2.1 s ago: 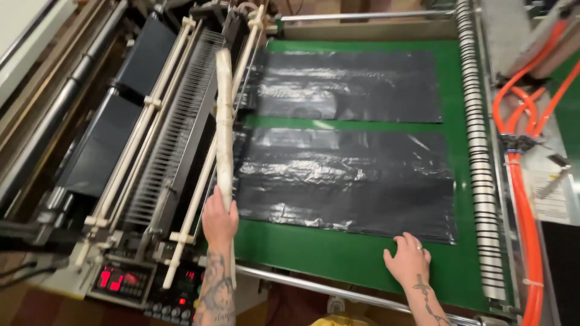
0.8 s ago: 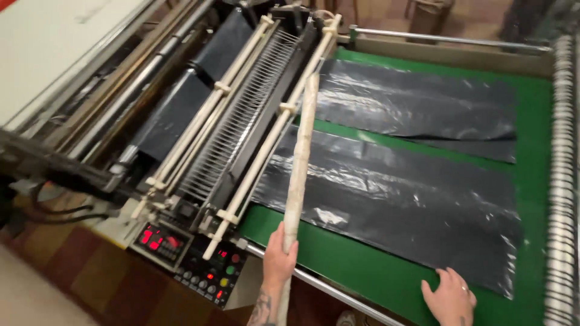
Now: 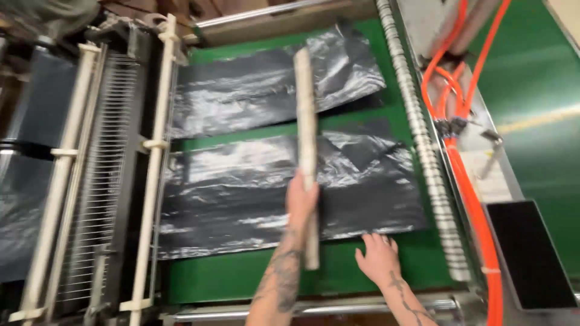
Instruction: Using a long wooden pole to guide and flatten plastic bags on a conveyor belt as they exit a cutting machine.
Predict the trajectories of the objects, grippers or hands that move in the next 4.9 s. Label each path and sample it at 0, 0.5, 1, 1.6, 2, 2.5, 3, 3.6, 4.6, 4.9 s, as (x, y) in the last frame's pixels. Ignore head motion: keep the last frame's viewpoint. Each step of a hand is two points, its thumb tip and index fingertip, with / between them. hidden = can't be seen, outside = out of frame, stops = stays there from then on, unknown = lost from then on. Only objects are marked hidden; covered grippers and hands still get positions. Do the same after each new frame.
long tape-wrapped wooden pole: (308, 154) (317, 190) (194, 217) (273, 159) (329, 169) (204, 226) (179, 192) (333, 157) (170, 209) (231, 189)
left hand: (315, 184)/(302, 169) (312, 232)/(303, 209) (216, 276)/(197, 260) (288, 191)/(271, 175) (325, 194)/(315, 173) (223, 278)/(200, 264) (197, 239)/(174, 223) (332, 190)/(318, 172) (191, 270)/(170, 258) (241, 236)/(226, 219)
right hand: (358, 250)/(363, 239) (358, 246)/(361, 238) (356, 237)/(363, 220) (356, 246)/(360, 240) (352, 254)/(353, 234) (357, 246)/(364, 229) (355, 252)/(358, 236) (347, 227)/(360, 212) (349, 251)/(354, 236) (321, 271)/(319, 256)

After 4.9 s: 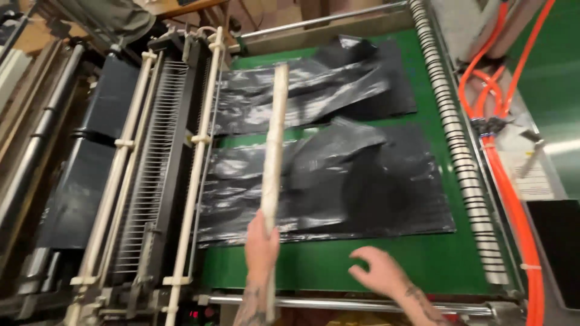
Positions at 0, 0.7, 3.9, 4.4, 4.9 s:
long tape-wrapped wooden pole: (271, 181) (290, 212) hidden hidden (244, 162)
left hand: (278, 226)/(265, 209) (281, 263)/(272, 240) unknown
right hand: (354, 266)/(352, 252) (374, 240)/(375, 229) (390, 286)/(404, 295) (392, 281)/(402, 293) (388, 279)/(399, 289)

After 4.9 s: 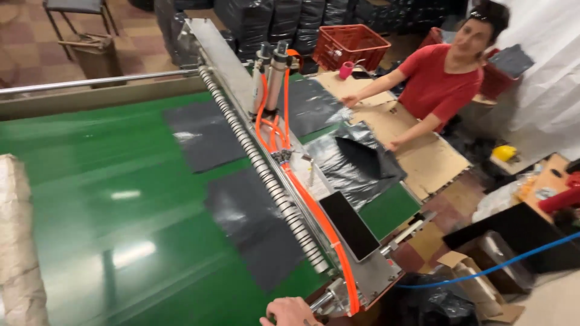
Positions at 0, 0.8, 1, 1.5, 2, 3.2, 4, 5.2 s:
long tape-wrapped wooden pole: (18, 272) (163, 217) (226, 221) (130, 310) outside (202, 205) outside (217, 218)
left hand: (171, 306)/(158, 281) (179, 269)/(159, 258) (232, 228)/(217, 214) outside outside (223, 235)/(201, 222) outside (223, 236)/(205, 222)
right hand: (259, 319)/(271, 323) outside (241, 304)/(239, 293) (245, 293)/(246, 271) (248, 286)/(250, 264) (242, 321)/(240, 314) (243, 278)/(243, 258) (259, 312)/(260, 303)

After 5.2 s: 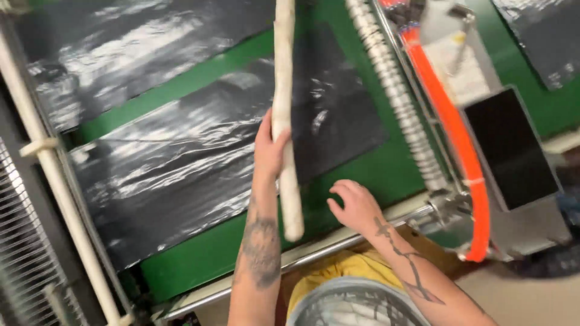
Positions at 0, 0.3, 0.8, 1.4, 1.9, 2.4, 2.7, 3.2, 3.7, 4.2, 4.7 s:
long tape-wrapped wooden pole: (283, 104) (209, 183) (99, 217) (303, 64) (218, 179) (101, 247) (141, 160) (294, 95) (180, 217) (110, 219) (309, 68)
left hand: (289, 128)/(270, 107) (234, 251)/(208, 235) (157, 256)/(117, 258) (311, 93)/(292, 74) (243, 263)/(220, 244) (159, 271)/(127, 271) (172, 187)/(138, 177) (303, 122)/(290, 103) (218, 270)/(191, 254) (155, 254)/(118, 246) (326, 98)/(315, 84)
right hand: (330, 200)/(331, 191) (318, 184)/(323, 164) (321, 189)/(323, 167) (324, 194)/(326, 177) (320, 180)/(320, 172) (297, 196)/(298, 171) (346, 213)/(349, 203) (337, 217)/(344, 210) (309, 177)/(320, 149) (348, 219)/(353, 208) (350, 220)/(360, 219)

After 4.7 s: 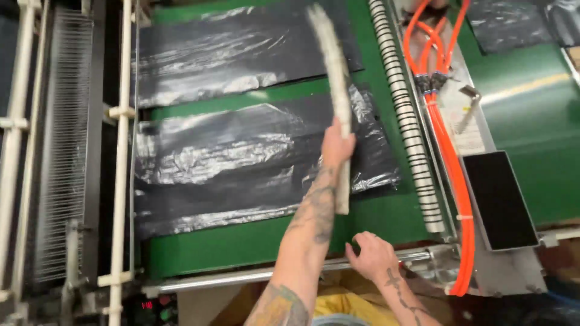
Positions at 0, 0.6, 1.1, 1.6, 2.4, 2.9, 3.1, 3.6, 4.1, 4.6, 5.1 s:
long tape-wrapped wooden pole: (342, 109) (219, 194) (120, 193) (294, 119) (163, 221) (147, 167) (208, 126) (328, 134) (212, 182) (148, 162) (330, 115)
left hand: (350, 135)/(343, 123) (234, 252)/(216, 231) (161, 223)/(128, 219) (309, 141)/(290, 128) (209, 271)/(181, 265) (174, 199)/(143, 189) (228, 158)/(204, 146) (333, 147)/(320, 131) (224, 254)/(202, 234) (175, 205)/(146, 191) (341, 147)/(325, 131)
right hand: (349, 246)/(358, 248) (352, 203)/(354, 200) (336, 222)/(341, 205) (324, 175)/(328, 165) (331, 213)/(341, 193) (333, 217)/(339, 201) (333, 215)/(335, 211) (344, 214)/(346, 208) (327, 222)/(335, 204) (337, 247)/(344, 236) (339, 252)/(344, 251)

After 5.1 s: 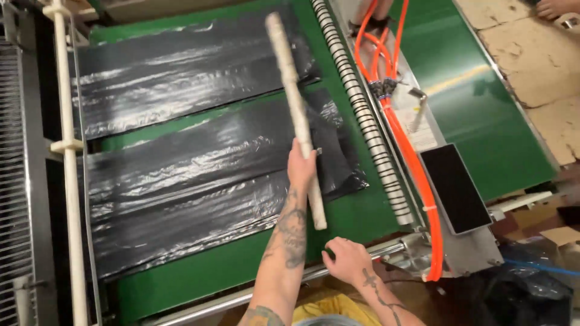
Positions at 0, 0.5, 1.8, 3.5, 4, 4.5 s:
long tape-wrapped wooden pole: (300, 122) (210, 183) (261, 153) outside outside hidden
left hand: (314, 152)/(296, 137) (227, 238)/(216, 217) (266, 170)/(253, 153) outside outside unknown
right hand: (324, 253)/(328, 250) (327, 252)/(331, 252) (324, 251)/(338, 259) unknown

